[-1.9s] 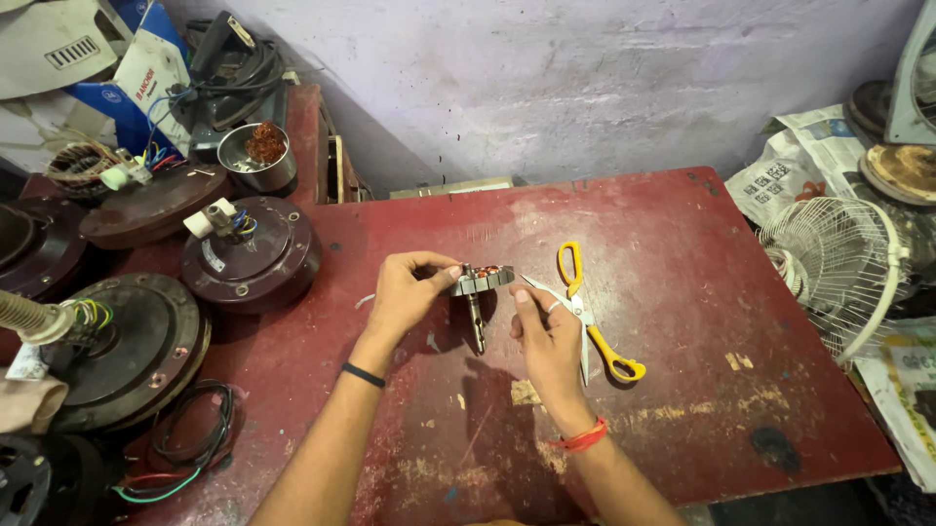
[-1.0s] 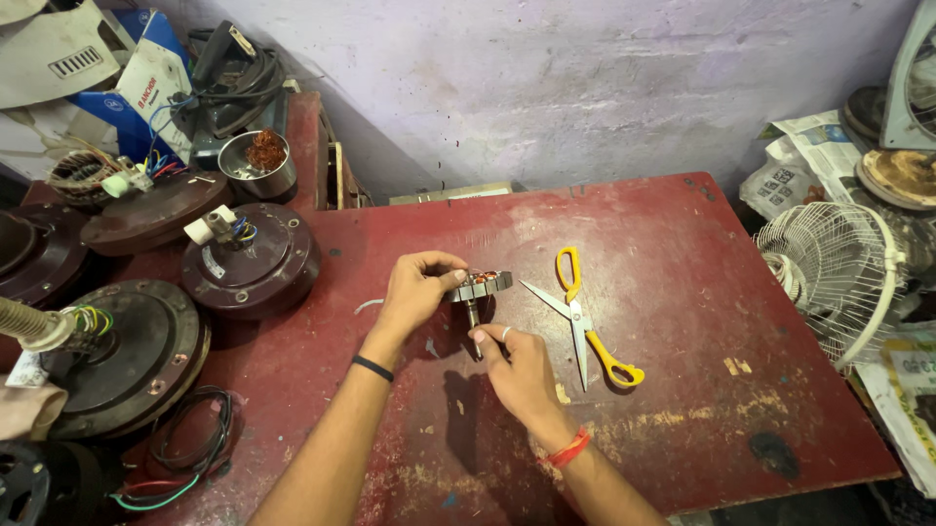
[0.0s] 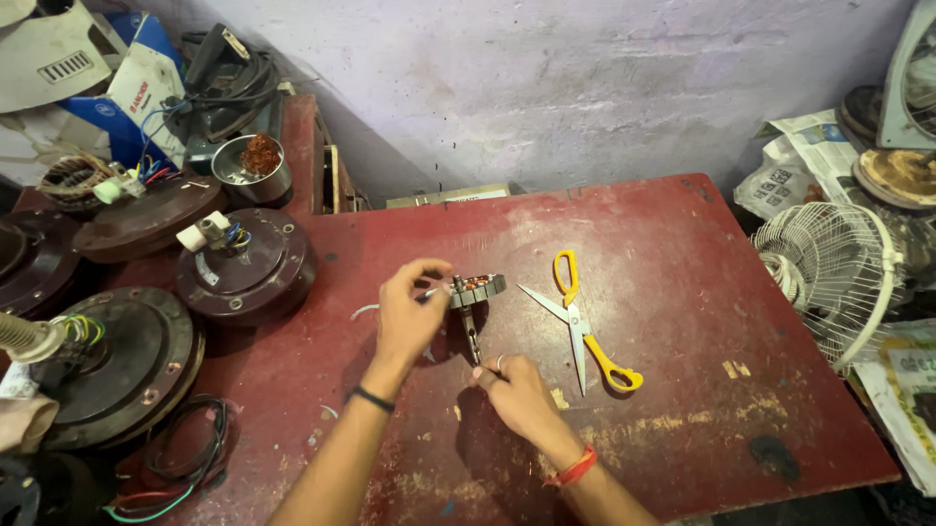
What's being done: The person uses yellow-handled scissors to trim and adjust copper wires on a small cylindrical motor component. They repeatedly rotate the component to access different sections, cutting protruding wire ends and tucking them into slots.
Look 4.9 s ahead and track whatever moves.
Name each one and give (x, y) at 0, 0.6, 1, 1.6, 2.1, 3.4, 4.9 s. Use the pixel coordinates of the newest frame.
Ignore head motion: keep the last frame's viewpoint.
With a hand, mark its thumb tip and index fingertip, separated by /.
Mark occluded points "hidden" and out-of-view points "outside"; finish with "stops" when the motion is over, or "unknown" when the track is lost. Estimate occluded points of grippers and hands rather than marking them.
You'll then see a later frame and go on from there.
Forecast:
left hand: (447, 284)/(447, 270) (465, 316)/(467, 286) (469, 313)/(469, 285) (462, 313)/(467, 285) (458, 313)/(461, 286) (474, 314)/(466, 288) (451, 311)/(464, 282)
right hand: (479, 372)/(476, 382) (481, 367)/(483, 380) (484, 389)/(487, 396) (479, 313)/(482, 310) (482, 407)/(481, 403) (471, 407)/(465, 406) (490, 299)/(490, 294)

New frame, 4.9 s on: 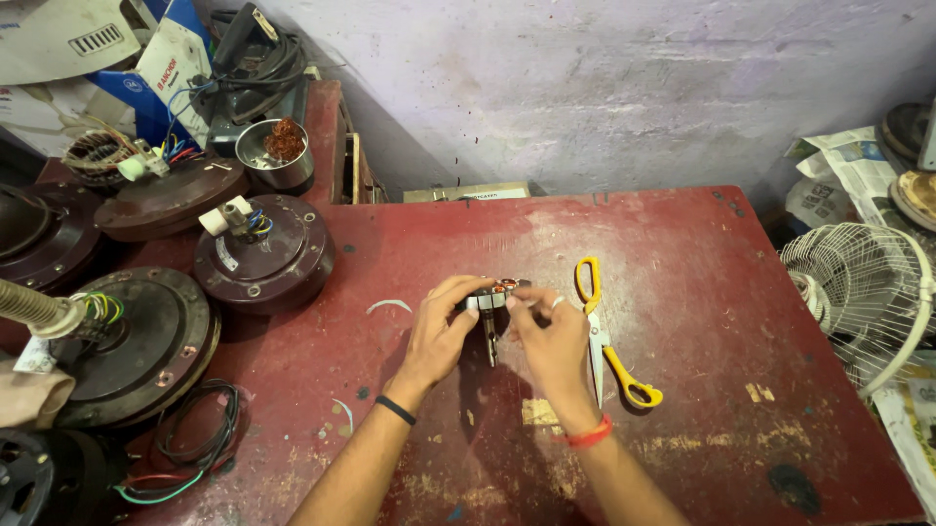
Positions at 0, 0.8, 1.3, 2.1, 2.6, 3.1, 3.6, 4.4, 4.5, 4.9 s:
motor stator with copper windings and steel shaft: (493, 300) (500, 299) (500, 296) (497, 297) (503, 298) (499, 299) (491, 252) (505, 258) (504, 260) (490, 245)
left hand: (474, 312)/(489, 283) (477, 289)/(498, 282) (481, 284)/(502, 278) (481, 277)/(483, 271) (490, 318)/(493, 282) (484, 312)/(493, 285) (485, 256)/(480, 234) (498, 258)/(500, 236) (499, 256)/(500, 234) (482, 235)/(477, 215)
right hand: (512, 302)/(512, 296) (503, 332)/(503, 329) (492, 313)/(493, 316) (497, 336)/(496, 344) (506, 364)/(506, 371) (508, 407)/(509, 403) (498, 376)/(521, 361) (508, 295)/(508, 295) (507, 317)/(506, 317) (476, 474)/(465, 471)

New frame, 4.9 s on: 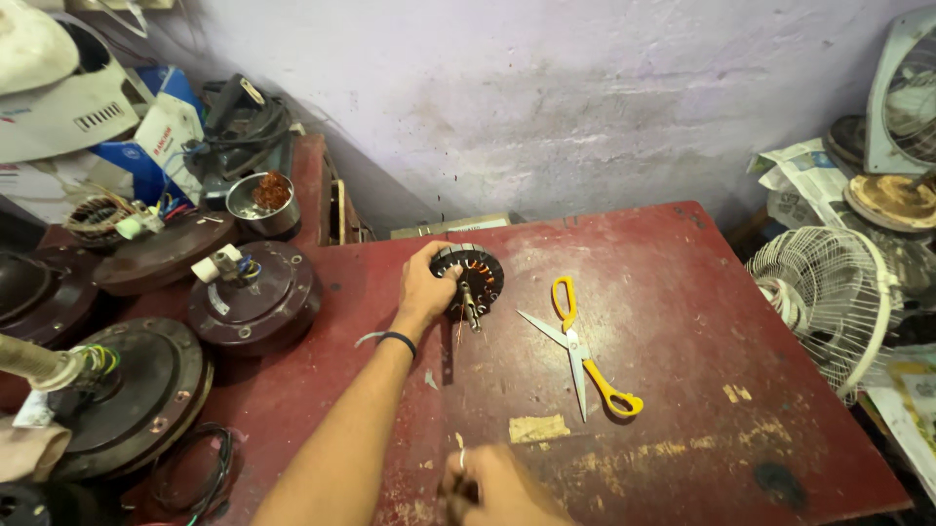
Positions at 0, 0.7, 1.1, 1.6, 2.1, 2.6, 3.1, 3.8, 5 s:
motor stator with copper windings and steel shaft: (467, 278) (453, 293) (432, 259) (444, 252) (445, 270) (443, 276) stops
left hand: (457, 269)/(452, 251) (451, 290)/(447, 272) (428, 248)/(428, 229) (446, 246)/(435, 237) (445, 258)/(439, 242) (433, 266)/(440, 245) (438, 270)/(442, 250) (440, 274)/(444, 261) (443, 268)/(443, 250)
right hand: (463, 502)/(452, 501) (474, 294)/(467, 278) (440, 251)/(438, 234) (420, 305)/(412, 306) (450, 232)/(447, 224) (459, 246)/(445, 233) (455, 254)/(449, 244) (461, 271)/(461, 270) (467, 280)/(455, 263)

